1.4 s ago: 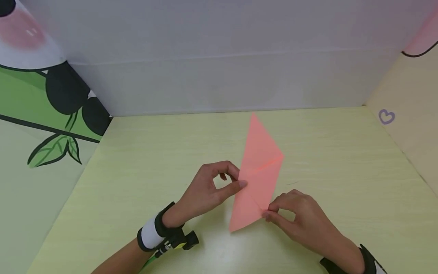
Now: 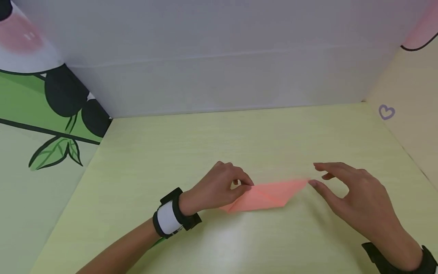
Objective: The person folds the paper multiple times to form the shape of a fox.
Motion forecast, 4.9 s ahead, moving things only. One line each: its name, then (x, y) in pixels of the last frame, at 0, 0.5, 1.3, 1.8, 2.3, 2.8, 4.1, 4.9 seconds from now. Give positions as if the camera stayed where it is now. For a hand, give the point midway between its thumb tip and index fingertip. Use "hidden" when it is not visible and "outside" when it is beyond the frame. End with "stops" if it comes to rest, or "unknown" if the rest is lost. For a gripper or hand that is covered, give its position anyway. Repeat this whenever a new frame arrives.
pink origami paper: (264, 195) (264, 195) (260, 193) (260, 194) (258, 194) (259, 193) (253, 196) (253, 196)
left hand: (244, 188) (250, 181) (245, 183) (236, 195) stops
right hand: (307, 177) (293, 183) (284, 186) (285, 186) (285, 187) (282, 184) (253, 215) (253, 216)

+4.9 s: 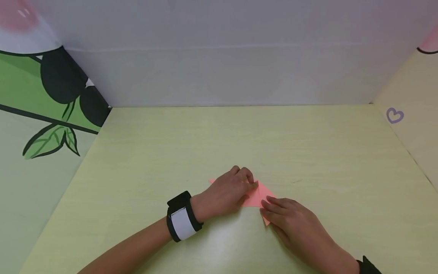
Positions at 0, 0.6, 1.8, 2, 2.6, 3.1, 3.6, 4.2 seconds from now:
right hand: (259, 216) (258, 219) (266, 211) (267, 193) (264, 191) (267, 193) (271, 197) (285, 207)

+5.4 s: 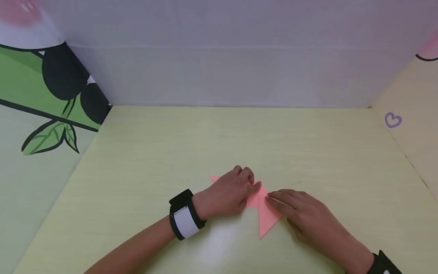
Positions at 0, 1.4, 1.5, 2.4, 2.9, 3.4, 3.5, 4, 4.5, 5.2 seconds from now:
pink origami paper: (262, 201) (252, 194) (252, 194) (254, 197) (258, 203) (260, 205) (260, 205) (259, 201) (261, 203) (262, 205)
left hand: (246, 190) (211, 182) (211, 182) (225, 195) (237, 210) (238, 213) (239, 213) (242, 216) (243, 218) (243, 221)
right hand: (268, 206) (261, 206) (261, 206) (259, 208) (257, 206) (258, 207) (258, 208) (258, 206) (259, 199) (257, 197)

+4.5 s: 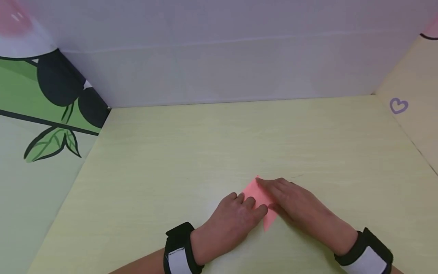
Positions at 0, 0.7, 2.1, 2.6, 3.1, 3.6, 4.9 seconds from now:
left hand: (243, 214) (242, 216) (242, 218) (238, 203) (237, 184) (238, 185) (219, 205)

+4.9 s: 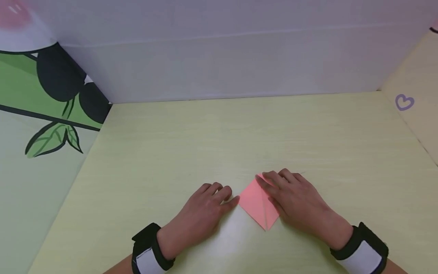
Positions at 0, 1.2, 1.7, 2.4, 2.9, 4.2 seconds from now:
left hand: (221, 202) (227, 202) (228, 201) (228, 204) (236, 196) (255, 176)
right hand: (257, 189) (258, 188) (258, 187) (261, 189) (260, 187) (291, 189)

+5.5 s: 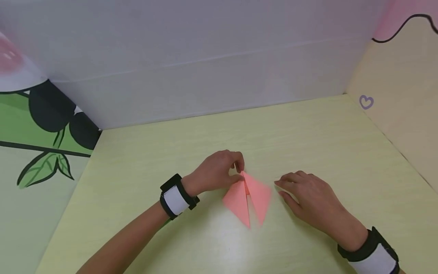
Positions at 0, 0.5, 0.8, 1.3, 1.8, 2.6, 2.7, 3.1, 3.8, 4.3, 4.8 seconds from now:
pink origami paper: (247, 197) (251, 166) (249, 155) (252, 172) (256, 180) (252, 181) stops
left hand: (234, 176) (230, 157) (229, 155) (233, 186) (238, 198) (238, 207) (239, 208) (240, 210) (240, 209) (239, 208) (237, 207)
right hand: (272, 190) (273, 189) (273, 189) (273, 187) (274, 185) (266, 193) (265, 193) (263, 193) (260, 210) (263, 204) (267, 195)

